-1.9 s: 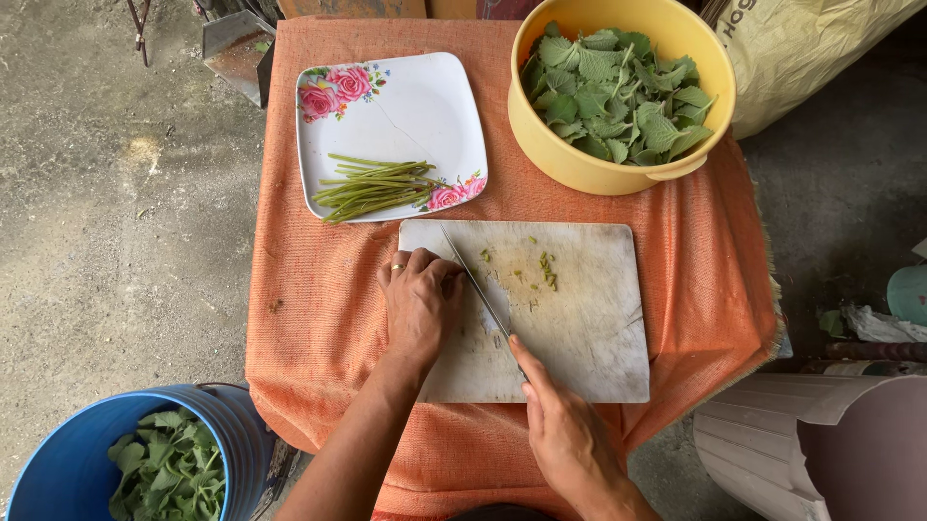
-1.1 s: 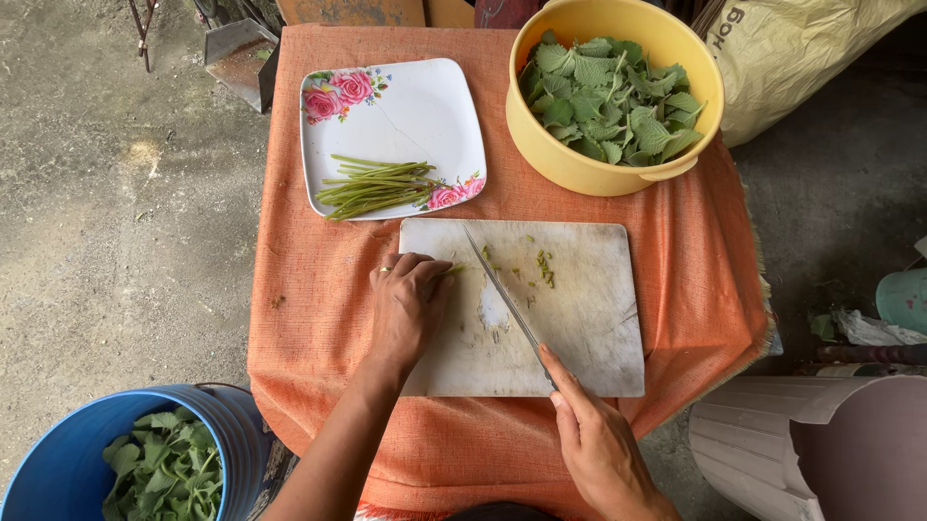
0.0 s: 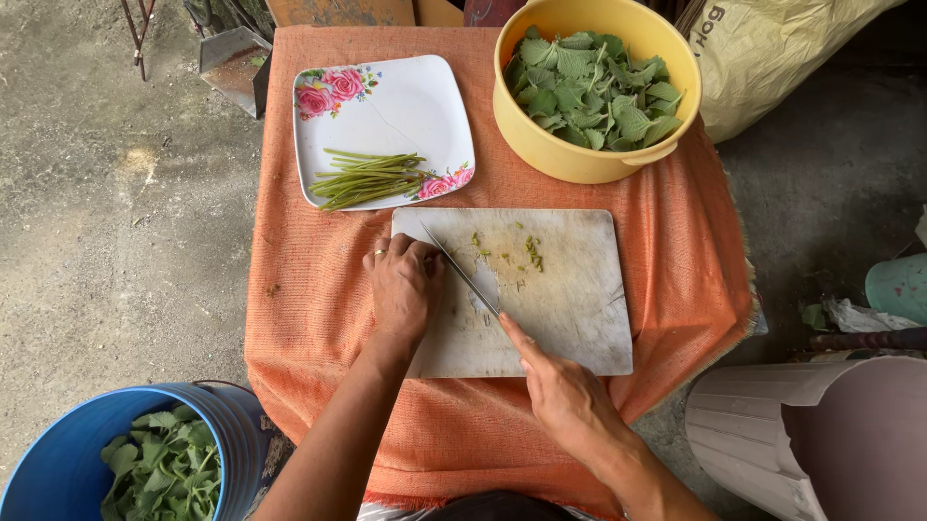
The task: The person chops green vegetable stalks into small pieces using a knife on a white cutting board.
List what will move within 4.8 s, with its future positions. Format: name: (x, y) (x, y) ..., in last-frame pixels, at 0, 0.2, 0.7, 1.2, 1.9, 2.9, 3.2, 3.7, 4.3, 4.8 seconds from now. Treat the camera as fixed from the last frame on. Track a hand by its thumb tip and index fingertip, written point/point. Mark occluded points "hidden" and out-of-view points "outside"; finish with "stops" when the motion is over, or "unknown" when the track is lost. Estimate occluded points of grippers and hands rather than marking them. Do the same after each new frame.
kitchen knife with black handle: (492, 310) (497, 313) (490, 314) (487, 310) (518, 322) (509, 331) (497, 335) (480, 331) stops
right hand: (525, 365)/(509, 312) (527, 366)/(513, 314) (518, 370)/(509, 316) (514, 370)/(507, 317) (540, 380)/(536, 324) (528, 386)/(528, 327) (515, 391)/(513, 335) (501, 387)/(497, 330) stops

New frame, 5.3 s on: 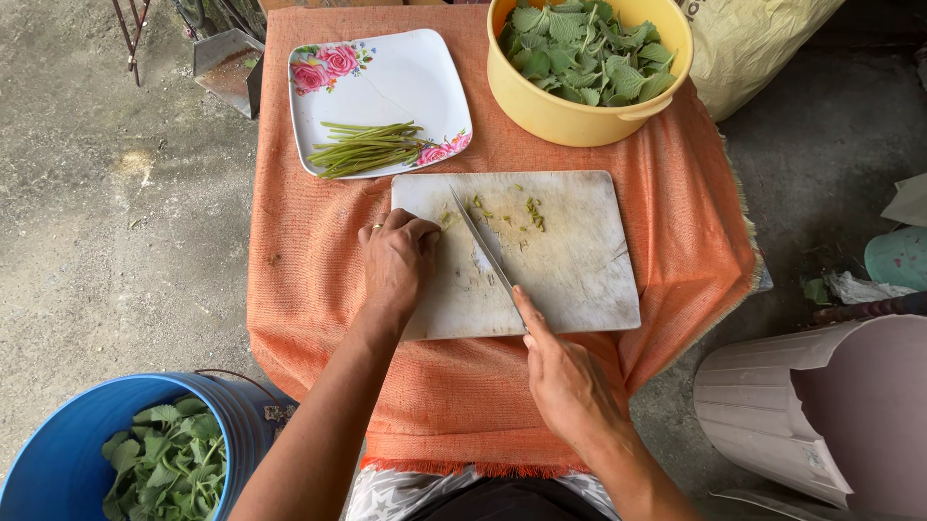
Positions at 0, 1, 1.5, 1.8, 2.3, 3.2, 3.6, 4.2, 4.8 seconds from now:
kitchen knife with black handle: (505, 284) (540, 246) (541, 250) (541, 250) (541, 250) (541, 250) (543, 250) (574, 232) (589, 280)
thin green stalk: (442, 224) (447, 225) (495, 246) (496, 245) (503, 242) (459, 214) (466, 217) (458, 218) (478, 218)
left hand: (435, 233)/(436, 229) (440, 241)/(438, 236) (485, 245)/(487, 241) (484, 246)/(486, 240) (500, 245)/(497, 238) (452, 216)/(448, 213) (461, 222)/(459, 219) (448, 206)/(449, 199) (462, 210)/(467, 195)
right hand: (533, 342)/(529, 283) (553, 278)/(561, 253) (502, 251)/(497, 250) (508, 244)/(500, 253) (520, 240)/(512, 247) (597, 225)/(599, 229) (558, 261)/(569, 235) (589, 254)/(588, 236) (601, 307)/(599, 288)

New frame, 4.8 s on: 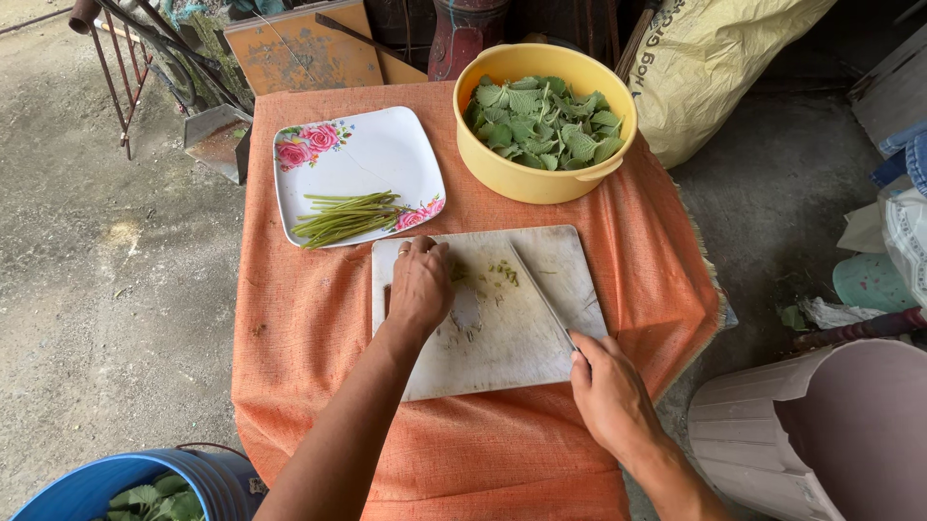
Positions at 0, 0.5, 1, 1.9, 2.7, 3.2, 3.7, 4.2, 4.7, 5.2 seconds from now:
kitchen knife with black handle: (562, 329) (545, 358) (511, 351) (443, 218) (445, 192) (459, 202) (490, 244) (501, 277) (520, 289) (527, 299)
thin green stalk: (455, 271) (454, 293) (454, 316) (402, 194) (410, 190) (406, 173) (458, 235) (465, 269) (466, 261) hidden
chopped green stalk pieces: (488, 272) (480, 283) (470, 268) (400, 155) stops
left hand: (438, 264)/(444, 249) (484, 305)/(464, 256) (465, 272)/(466, 256) (402, 159)/(401, 147) (418, 191)/(394, 193) (405, 187)/(394, 188) (443, 242)/(444, 245) (454, 273)/(451, 275) (455, 265)/(457, 263) (387, 228)/(386, 228)
right hand: (577, 353)/(575, 333) (554, 383)/(547, 357) (526, 372)/(515, 349) (457, 220)/(440, 214) (454, 203)/(454, 187) (467, 208)/(464, 191) (500, 261)/(498, 232) (513, 290)/(502, 253) (537, 312)/(528, 277) (545, 317)/(532, 277)

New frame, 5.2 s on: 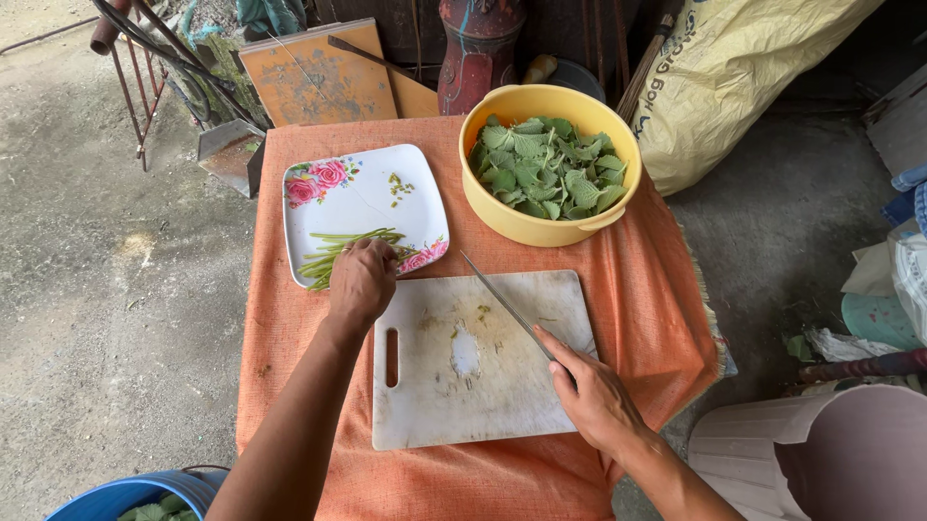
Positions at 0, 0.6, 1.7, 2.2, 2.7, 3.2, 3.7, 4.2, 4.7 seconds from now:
kitchen knife with black handle: (532, 336) (526, 341) (512, 336) stops
small bunch of green stalks: hidden hidden hidden (386, 226) (383, 218) (396, 218) (417, 249) (452, 246) (470, 267)
left hand: (391, 260)/(391, 259) (380, 247)/(384, 238) (371, 233)/(368, 227) (371, 237)/(370, 229) (370, 222)/(372, 219) (383, 225)/(385, 226) (415, 248)/(415, 252) (448, 252)/(446, 245) (464, 276)/(463, 271)
right hand: (549, 364)/(538, 321) (543, 358)/(530, 324) (405, 229)/(402, 210) (392, 231)/(388, 219) (391, 221)/(393, 218) (414, 216)/(408, 203) (439, 235)/(434, 223) (463, 246)/(459, 245) (477, 268)/(476, 268)

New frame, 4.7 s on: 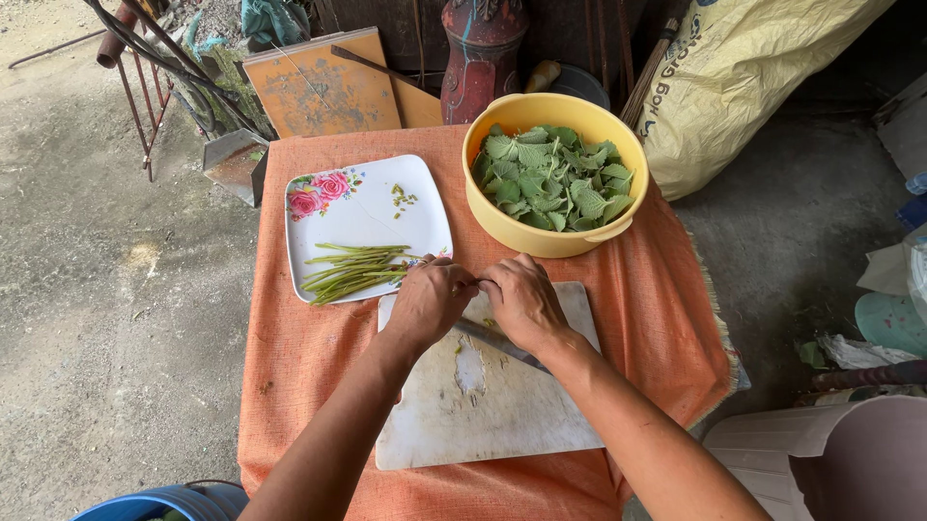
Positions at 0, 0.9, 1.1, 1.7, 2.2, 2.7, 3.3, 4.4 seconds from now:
kitchen knife with black handle: (524, 356) (529, 334) (561, 320) (583, 357) (581, 356) (571, 352) (587, 355) (571, 359)
small bunch of green stalks: (475, 282) (422, 270) (456, 284) (511, 298) (514, 298) (515, 300) (515, 303) (505, 300)
left hand: (470, 291)/(468, 286) (424, 270)/(423, 269) (452, 283)/(453, 284) (508, 299)/(508, 299) (514, 296)/(515, 294) (512, 297)/(513, 301) (514, 302)/(512, 303) (508, 303)/(504, 300)
right hand: (483, 284)/(482, 283) (540, 343)/(543, 341) (569, 324)/(571, 319) (603, 381)/(592, 347) (607, 390)/(588, 340) (593, 386)/(577, 335) (609, 389)/(597, 343) (588, 401)/(574, 347)

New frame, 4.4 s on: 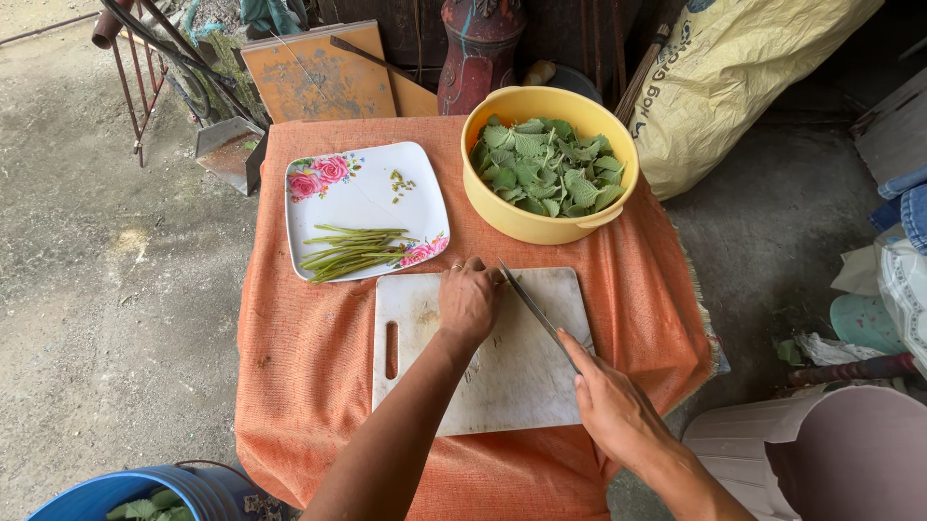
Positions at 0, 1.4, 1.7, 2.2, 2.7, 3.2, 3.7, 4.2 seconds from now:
kitchen knife with black handle: (562, 344) (570, 340) (565, 344) (553, 341) (549, 341) (548, 319) (553, 318) (552, 327)
right hand: (578, 377)/(566, 326) (587, 380)/(581, 335) (578, 378)/(570, 324) (575, 384)/(561, 330) (572, 392)/(557, 335) (569, 350)/(552, 309) (574, 350)/(556, 302) (569, 359)/(555, 312)

